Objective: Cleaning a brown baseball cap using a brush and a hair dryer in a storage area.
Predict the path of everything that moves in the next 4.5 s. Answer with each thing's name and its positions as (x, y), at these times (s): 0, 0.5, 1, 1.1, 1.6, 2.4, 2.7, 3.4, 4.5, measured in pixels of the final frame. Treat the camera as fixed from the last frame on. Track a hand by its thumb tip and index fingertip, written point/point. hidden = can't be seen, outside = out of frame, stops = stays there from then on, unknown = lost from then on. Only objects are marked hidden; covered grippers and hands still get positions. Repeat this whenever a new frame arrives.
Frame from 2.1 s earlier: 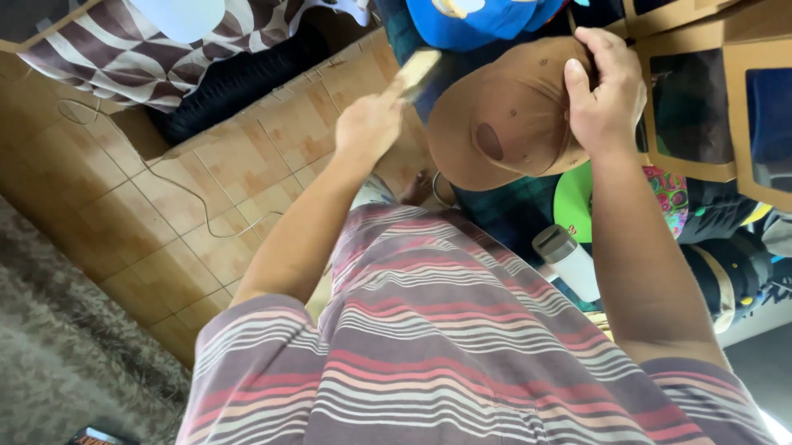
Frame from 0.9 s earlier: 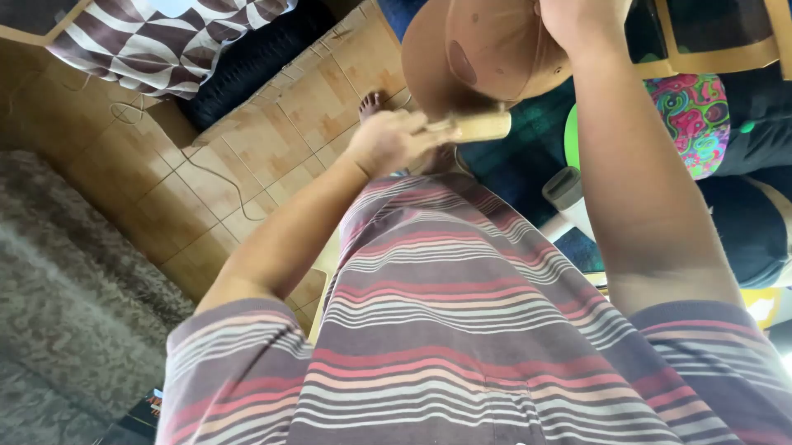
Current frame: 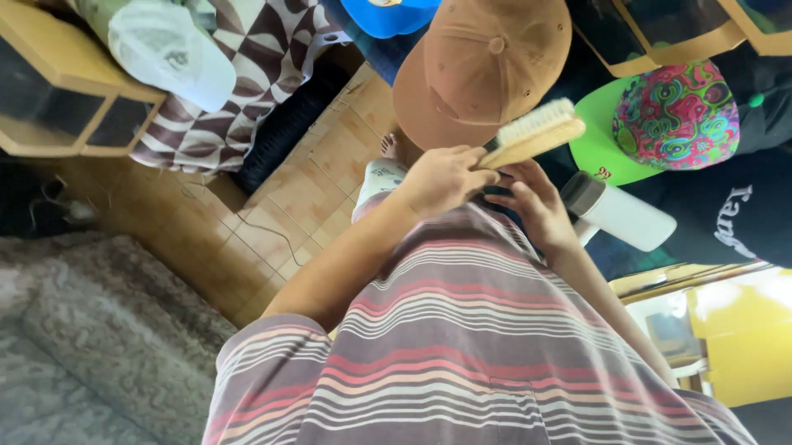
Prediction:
brown baseball cap: (485, 68) (485, 68) (485, 68) (485, 68) (485, 68) (472, 101) (469, 99) (470, 98) (478, 90)
wooden cleaning brush: (527, 138) (596, 117) (498, 175) (501, 193) (476, 184) (427, 143) (493, 179) (465, 171) (471, 154)
left hand: (488, 182)/(492, 182) (347, 7)/outside (378, 21)/(377, 29) (379, 21)/(376, 27) (385, 24)/(385, 31) (507, 89)/(551, 67) (502, 86)/(548, 64) (509, 79)/(552, 64) (516, 50)/(552, 41)
right hand: (516, 182)/(510, 157) (550, 131)/(574, 124) (465, 180)/(508, 174) (463, 194)/(507, 195) (445, 196)/(480, 195) (405, 146)/(437, 154) (488, 180)/(516, 191) (440, 169)/(471, 183) (438, 156)/(469, 166)

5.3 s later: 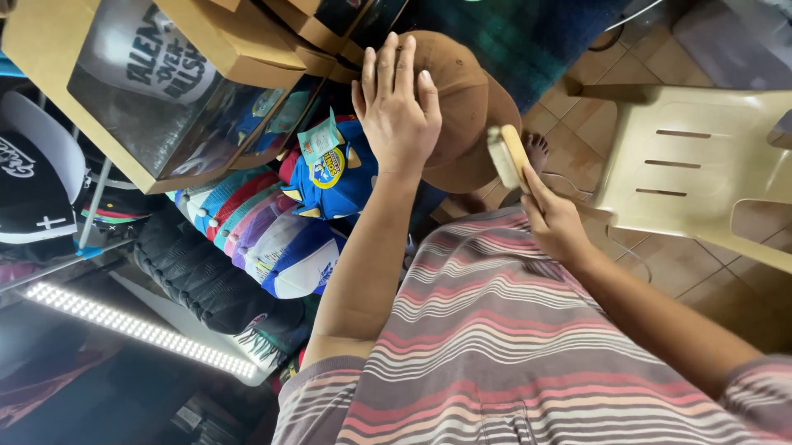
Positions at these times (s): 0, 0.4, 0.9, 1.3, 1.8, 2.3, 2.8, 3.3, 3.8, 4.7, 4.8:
brown baseball cap: (452, 109) (447, 92) (444, 115) (455, 114) (458, 109) (455, 111) (452, 113) (453, 111) (448, 118) (435, 115) (430, 111)
wooden cleaning brush: (514, 166) (401, 103) (475, 163) (474, 176) (456, 175) (447, 215) (503, 135) (503, 168) (495, 64) (520, 179) (447, 202)
left hand: (423, 76)/(410, 39) (408, 82)/(390, 47) (389, 92)/(386, 65) (431, 82)/(413, 60) (427, 81)/(411, 57) unknown
right hand: (523, 195)/(524, 159) (452, 123)/(431, 85) (514, 178)/(503, 156) (525, 172)/(488, 173) (509, 172)/(473, 175) (490, 215)/(472, 217) (517, 168)/(516, 140) (522, 200)/(521, 171) (503, 77)/(507, 43) (580, 186)/(563, 183) (501, 191)/(475, 197)

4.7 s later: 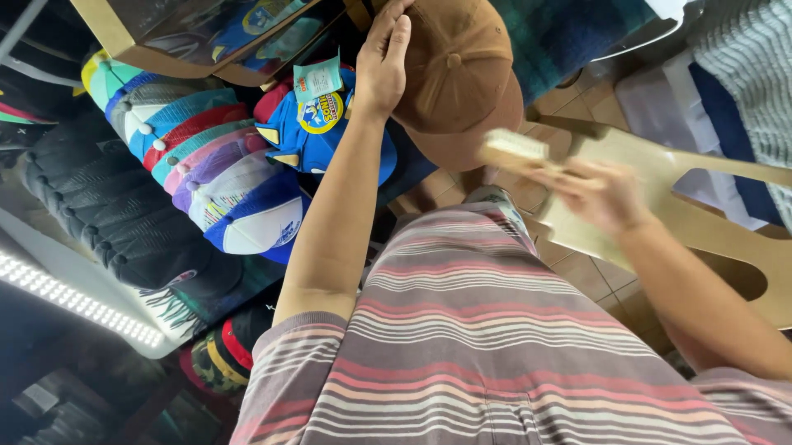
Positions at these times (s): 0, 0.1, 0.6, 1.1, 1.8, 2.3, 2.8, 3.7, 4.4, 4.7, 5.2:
brown baseball cap: (454, 77) (452, 71) (449, 78) (456, 75) (484, 44) (482, 49) (473, 64) (450, 90) (469, 69) (471, 65) (472, 62)
wooden cleaning brush: (525, 157) (466, 156) (476, 56) (528, 23) (519, 36) stops
white hair dryer: (668, 7) (668, 7) (668, 7) (668, 7) outside outside outside (550, 135) outside outside outside
left hand: (401, 24)/(411, 0) (396, 18)/outside (396, 16)/outside (392, 14)/outside (463, 23)/outside (458, 23)/outside (454, 30)/outside (443, 88)/(432, 50) (430, 71)/(421, 41) (421, 67)/(402, 41) (420, 68)/(400, 42)
right hand: (561, 182)/(549, 176) (500, 168)/(477, 167) (504, 98)/(500, 67) (536, 50)/(531, 46) outside outside (602, 49)/(608, 45) (547, 146)/(547, 164) (608, 38)/(593, 43) outside/(601, 2) outside

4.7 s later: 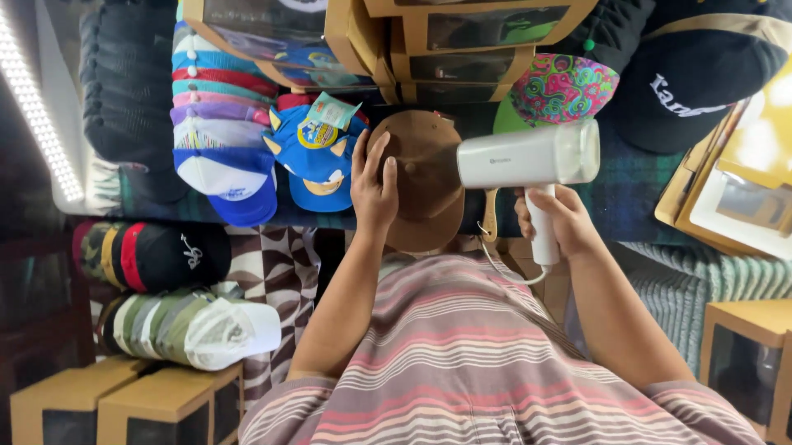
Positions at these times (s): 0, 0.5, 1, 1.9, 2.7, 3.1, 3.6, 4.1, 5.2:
white hair dryer: (530, 158) (525, 106) (492, 114) (482, 115) (342, 156) (338, 184) (343, 223) (365, 245) (413, 275)
left hand: (387, 158)/(386, 133) (386, 158)/(384, 133) (383, 158)/(382, 133) (386, 161)/(383, 134) (374, 200)/(367, 177) (370, 196)/(381, 191) (349, 177)/(379, 184) (342, 176)/(379, 185) (343, 178)/(374, 193)
right hand: (526, 191)/(523, 205) (526, 146)/(524, 161) (492, 157)/(493, 169) (483, 152)/(484, 167) (340, 196)/(367, 172) (346, 225)/(371, 194) (353, 265)/(368, 240) (366, 286)/(379, 262) (394, 297)/(388, 309)

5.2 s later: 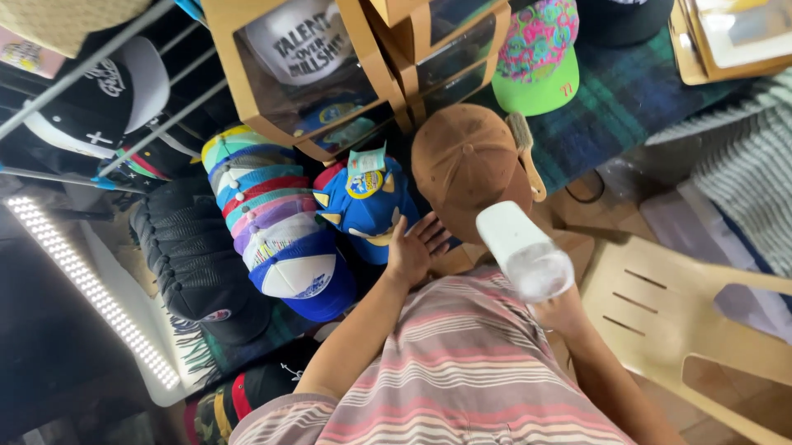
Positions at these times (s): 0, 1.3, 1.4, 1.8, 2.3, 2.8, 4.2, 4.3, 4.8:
white hair dryer: (525, 252) (580, 212) (581, 202) (594, 159) (556, 69) (504, 46) (416, 208) (407, 192) (462, 116)
left hand: (403, 215)/(435, 214) (430, 215)/(448, 221) (433, 215)/(449, 220) (439, 212)/(452, 215) (436, 205)/(449, 207) (442, 218)/(453, 225) (445, 219)/(445, 217) (435, 217)/(439, 214) (434, 218)/(438, 214)
right hand: (521, 285)/(522, 301) (567, 234)/(557, 234) (575, 223)/(561, 224) (592, 177)/(579, 185) (565, 90)/(557, 104) (520, 75)/(513, 84) (440, 216)/(440, 189) (446, 209)/(446, 179) (486, 152)/(492, 132)

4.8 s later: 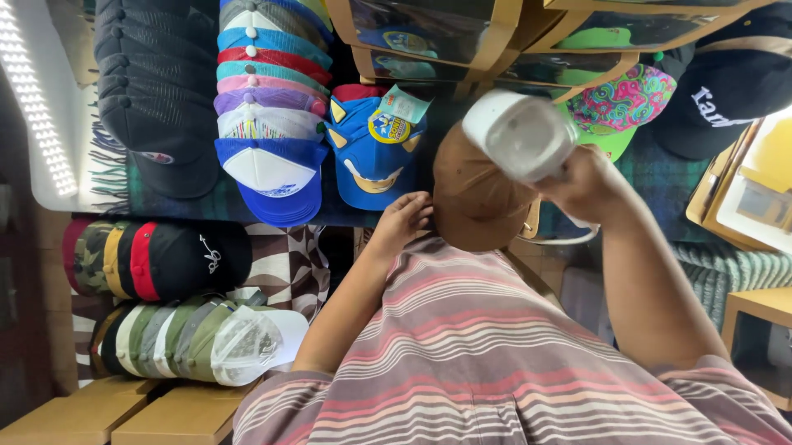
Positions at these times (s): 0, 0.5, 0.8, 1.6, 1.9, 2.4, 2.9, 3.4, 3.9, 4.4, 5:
white hair dryer: (522, 138) (534, 132) (459, 147) (577, 106) (562, 104) (566, 131) (610, 134) (600, 183) (618, 168) (602, 189) (560, 255)
left hand: (424, 197)/(427, 194) (437, 195)/(436, 187) (443, 205)/(444, 200) (440, 209)/(441, 202) (455, 210)/(451, 201) (455, 206)/(451, 199) (458, 206)/(454, 203) (462, 204)/(458, 204) (455, 205)/(452, 201) (441, 213)/(436, 203) (448, 219)/(443, 210)
right hand: (518, 186)/(535, 172) (541, 185)/(552, 181) (485, 187)/(492, 157) (572, 151)/(567, 136) (551, 150)/(556, 167) (577, 185)/(580, 190) (600, 182)/(604, 190) (606, 219)/(614, 229) (607, 200)/(603, 204) (599, 216)/(584, 214) (541, 277)/(532, 270)

